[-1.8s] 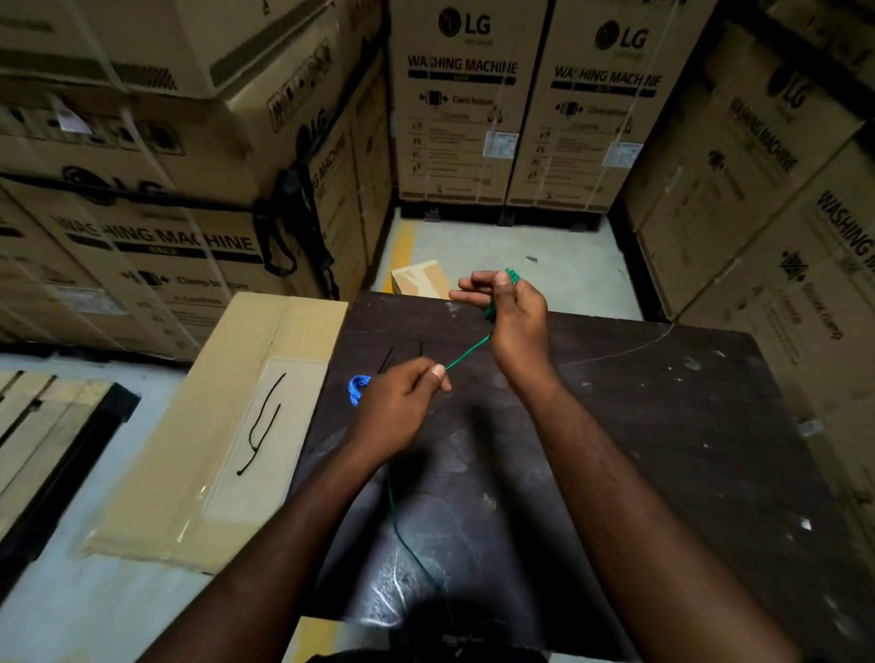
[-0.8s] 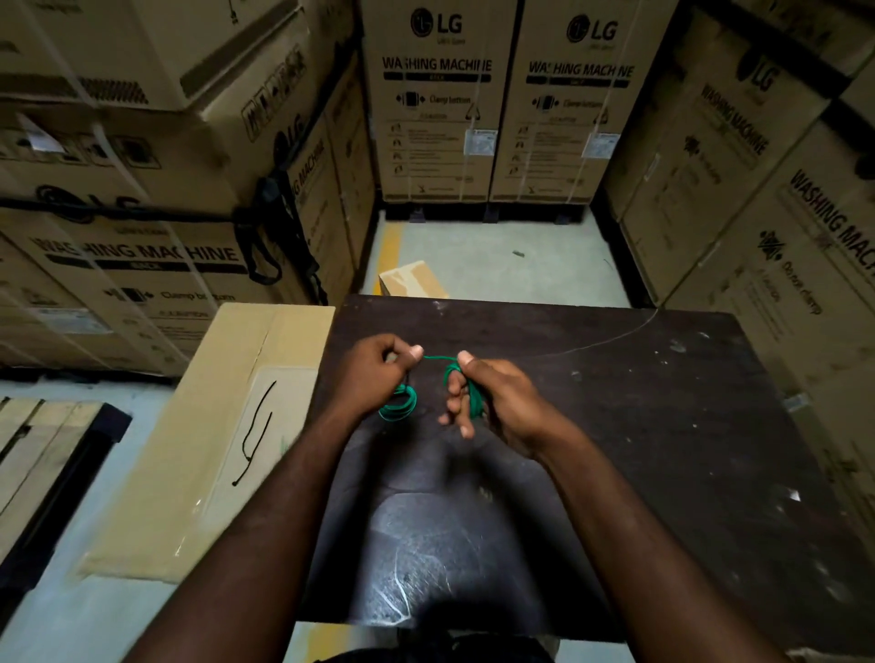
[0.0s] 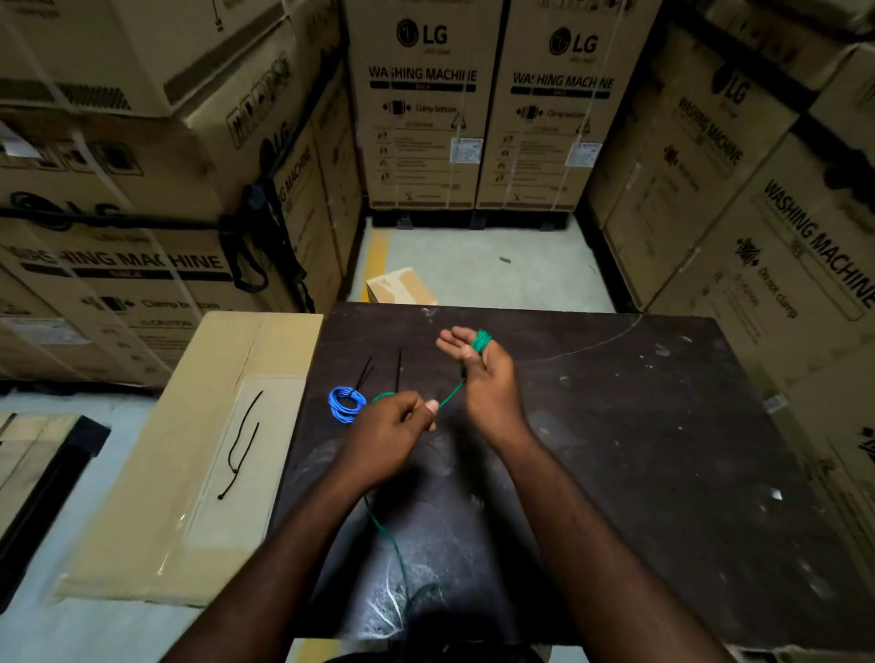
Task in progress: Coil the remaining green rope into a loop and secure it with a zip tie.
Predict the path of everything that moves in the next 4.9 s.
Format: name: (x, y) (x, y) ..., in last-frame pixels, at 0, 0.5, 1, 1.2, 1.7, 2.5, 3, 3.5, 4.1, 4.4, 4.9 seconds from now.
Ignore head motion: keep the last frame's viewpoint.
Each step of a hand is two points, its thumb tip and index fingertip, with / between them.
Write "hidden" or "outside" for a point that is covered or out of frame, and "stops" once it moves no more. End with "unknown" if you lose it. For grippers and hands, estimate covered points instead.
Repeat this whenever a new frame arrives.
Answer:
green rope: (476, 350) (447, 396) (415, 423) (423, 451) (450, 391) (422, 444) (445, 405) (456, 382) (426, 442) (418, 445) (425, 435)
left hand: (436, 400)/(426, 429) (407, 394)/(416, 411) (360, 366)/(373, 378) (375, 415)/(382, 424) (420, 440)/(421, 465) (392, 382)/(391, 397) (385, 410)/(387, 434) (417, 456)/(417, 477) (413, 419)/(405, 425) (397, 398)/(388, 418) (406, 418)/(400, 423)
right hand: (465, 347)/(453, 333) (443, 397)/(433, 408) (415, 429)/(417, 461) (411, 431)/(416, 461) (462, 355)/(447, 374) (411, 405)/(417, 453) (445, 372)/(440, 414) (473, 343)/(454, 355) (415, 406)/(394, 438) (404, 417)/(393, 456) (420, 414)/(416, 458)

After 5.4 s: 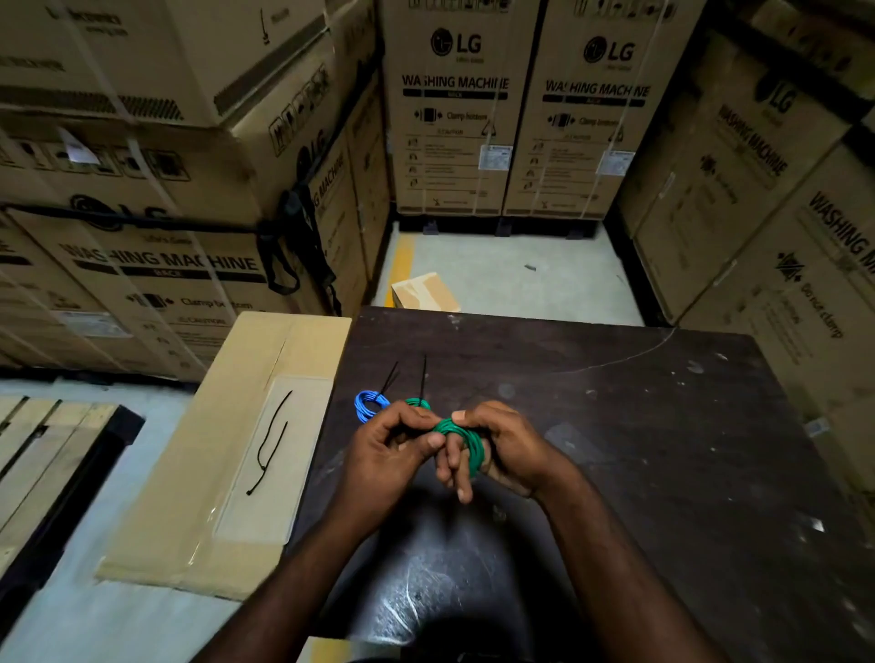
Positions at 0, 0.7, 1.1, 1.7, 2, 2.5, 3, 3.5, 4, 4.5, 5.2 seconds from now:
green rope: (462, 443) (470, 443) (456, 454) (480, 452) (480, 450) (447, 440) (404, 444) (365, 450) (363, 486) (360, 493) (416, 434)
black zip tie: (269, 459) (269, 459) (269, 459) (269, 459) (269, 459) (269, 459) (269, 459) (269, 459) (265, 455) (280, 466) (367, 433)
left hand: (437, 440)/(425, 434) (448, 427)/(434, 430) (450, 424)/(438, 431) (471, 430)/(460, 431) (471, 426)/(462, 429) (442, 412)/(433, 414) (397, 416)/(388, 421) (343, 441)/(349, 430) (265, 478)/(265, 475) (264, 495)/(266, 492) (353, 440)/(355, 436)
right hand: (452, 421)/(451, 464) (449, 404)/(463, 452) (443, 395)/(457, 433) (474, 406)/(481, 436) (473, 404)/(484, 417) (451, 422)/(446, 406) (408, 416)/(402, 404) (372, 427)/(367, 422) (363, 464)/(363, 463) (360, 468)/(357, 469) (423, 414)/(420, 413)

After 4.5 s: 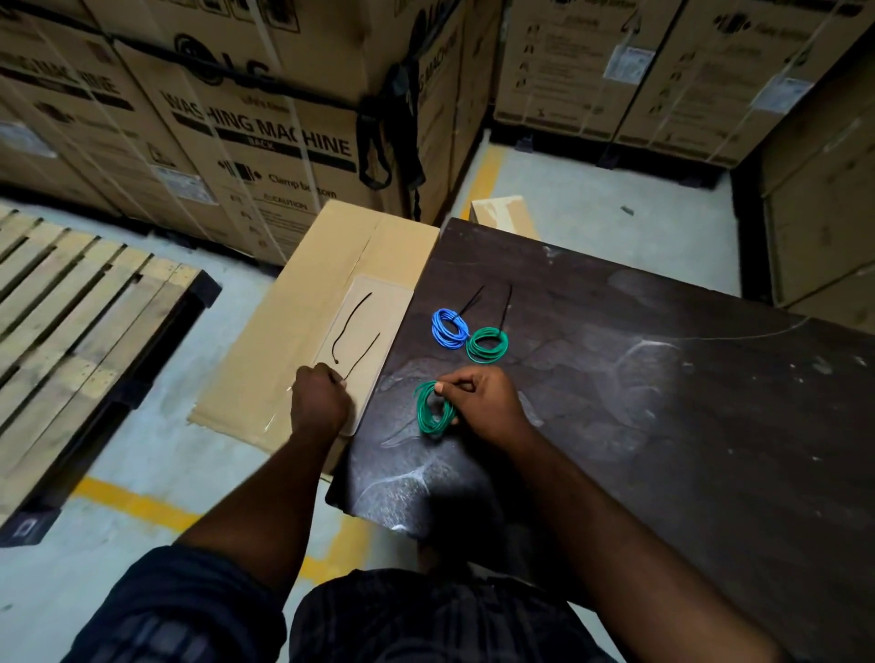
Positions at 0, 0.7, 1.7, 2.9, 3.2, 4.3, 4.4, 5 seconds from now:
green rope: (433, 410) (499, 366) (589, 357) (559, 364) (563, 363) (593, 394) (598, 396) (614, 393)
black zip tie: (355, 364) (461, 356) (584, 377) (590, 338) (597, 336) (579, 356) (581, 359) (594, 359)
left hand: (336, 387)/(338, 385) (440, 358)/(443, 356) (546, 374)/(547, 373) (573, 324)/(576, 316) (572, 315)/(579, 318) (564, 339)/(591, 333) (566, 339)/(594, 335) (577, 329)/(595, 330)
right hand: (437, 386)/(435, 387) (512, 349)/(508, 346) (608, 343)/(606, 339) (574, 343)/(573, 331) (578, 348)/(576, 340) (593, 357)/(583, 354) (596, 354)/(584, 352) (607, 347)/(606, 350)

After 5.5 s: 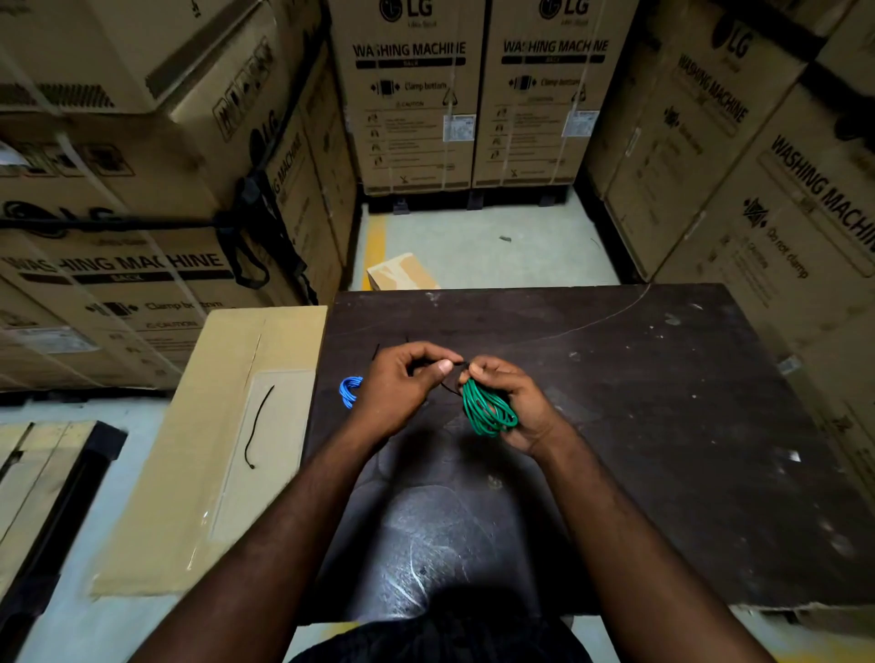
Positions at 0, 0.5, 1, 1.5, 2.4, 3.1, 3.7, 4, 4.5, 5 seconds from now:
green rope: (487, 407) (488, 406) (484, 407) (478, 405) (484, 416) (492, 425) (498, 398) (532, 370) (567, 350) (553, 357)
black zip tie: (448, 387) (450, 386) (446, 388) (443, 386) (449, 390) (462, 390) (473, 353) (508, 331) (544, 299) (521, 312)
left hand: (447, 363)/(458, 357) (445, 362)/(456, 357) (444, 365)/(454, 359) (441, 360)/(454, 354) (446, 377)/(448, 365) (453, 381)/(460, 373) (451, 341)/(456, 339) (485, 315)/(489, 316) (527, 266)/(529, 277) (487, 284)/(509, 297)
right hand: (471, 372)/(469, 375) (471, 369)/(467, 374) (465, 372)/(466, 374) (454, 365)/(448, 373) (464, 385)/(451, 389) (471, 395)/(458, 397) (489, 368)/(483, 366) (531, 344)/(521, 331) (564, 327)/(562, 308) (548, 336)/(546, 320)

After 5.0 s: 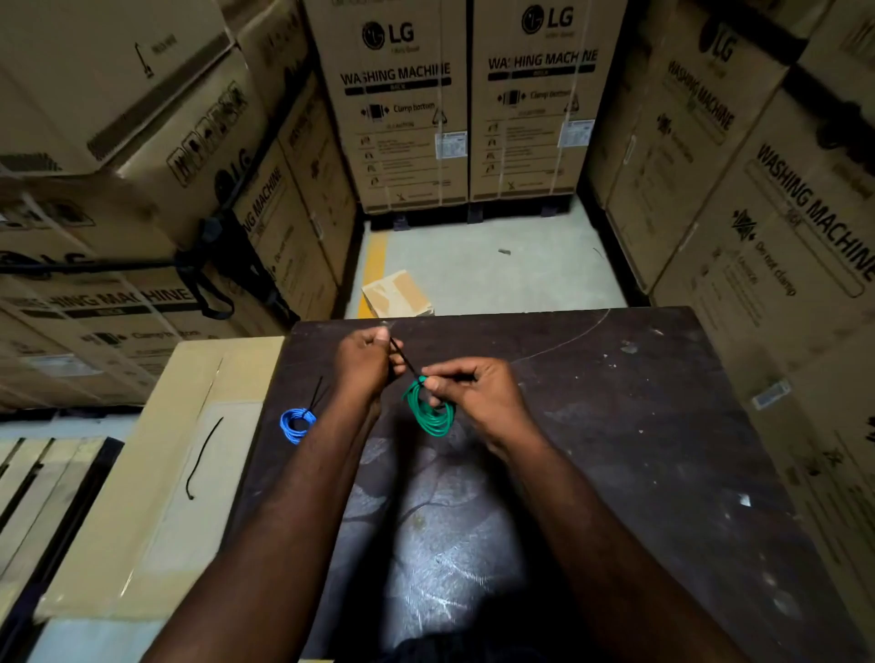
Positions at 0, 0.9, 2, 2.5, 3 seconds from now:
green rope: (429, 407) (453, 394) (464, 393) (423, 413) (376, 428)
black zip tie: (406, 360) (433, 384) (439, 379) (423, 353) (370, 386)
left hand: (381, 330)/(399, 343) (417, 341)/(421, 345) (425, 353)/(426, 343) (412, 416)/(409, 406) (372, 427)/(368, 438)
right hand: (427, 385)/(423, 370) (447, 391)/(444, 389) (461, 380)/(458, 381) (425, 381)/(423, 385) (388, 424)/(388, 424)

